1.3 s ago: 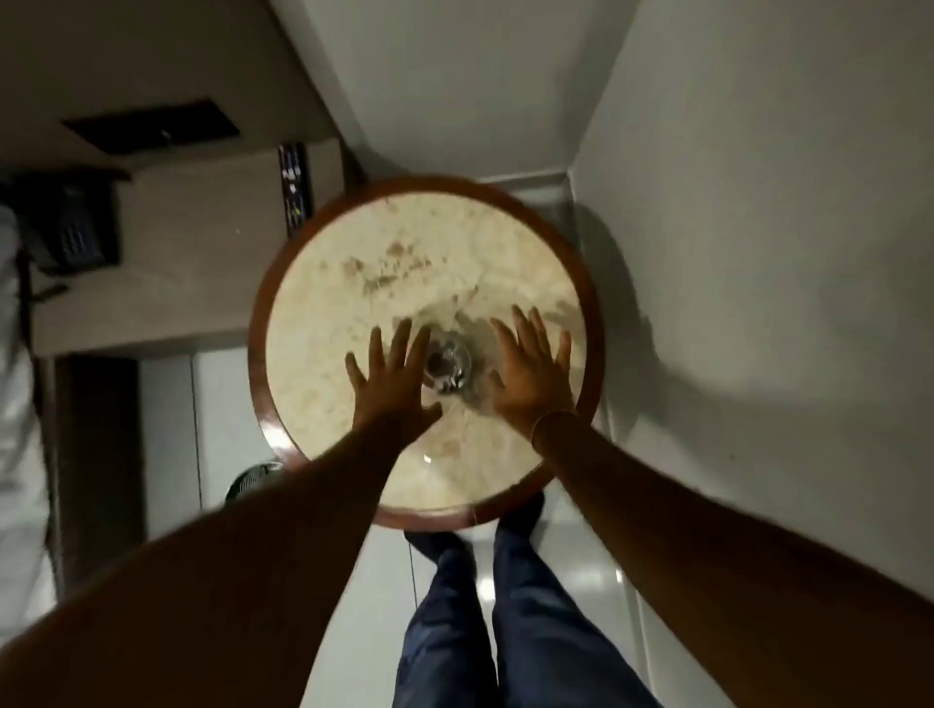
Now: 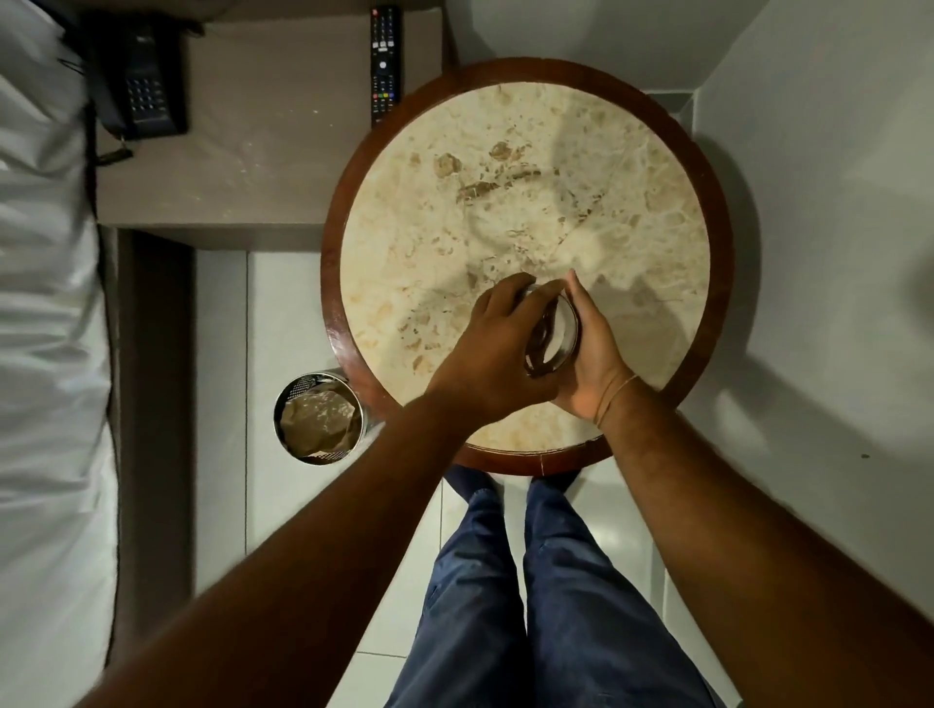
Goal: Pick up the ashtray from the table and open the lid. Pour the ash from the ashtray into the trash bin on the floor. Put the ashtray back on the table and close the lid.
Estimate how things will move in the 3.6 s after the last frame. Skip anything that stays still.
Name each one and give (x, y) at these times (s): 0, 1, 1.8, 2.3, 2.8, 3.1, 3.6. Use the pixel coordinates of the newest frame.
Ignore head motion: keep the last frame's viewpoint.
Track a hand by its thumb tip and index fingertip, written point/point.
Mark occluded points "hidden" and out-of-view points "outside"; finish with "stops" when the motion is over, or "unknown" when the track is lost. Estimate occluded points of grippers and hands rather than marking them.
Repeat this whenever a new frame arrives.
round steel ashtray bowl: (558, 331) (303, 420) (288, 428) (269, 441) (285, 445) (279, 429) (406, 334)
ring-shaped steel ashtray lid: (543, 330) (302, 524) (291, 573) (293, 576) (291, 569) (269, 552) (329, 368)
left hand: (558, 380)/(551, 281) (335, 518)/(272, 504) (311, 560)/(261, 562) (312, 561)/(261, 566) (315, 558)/(260, 559) (295, 542)/(237, 539) (370, 383)/(298, 326)
right hand: (566, 274)/(510, 294) (277, 394)/(266, 417) (258, 443)/(275, 415) (262, 463)/(261, 435) (281, 473)/(281, 446) (250, 411)/(261, 427) (402, 297)/(371, 323)

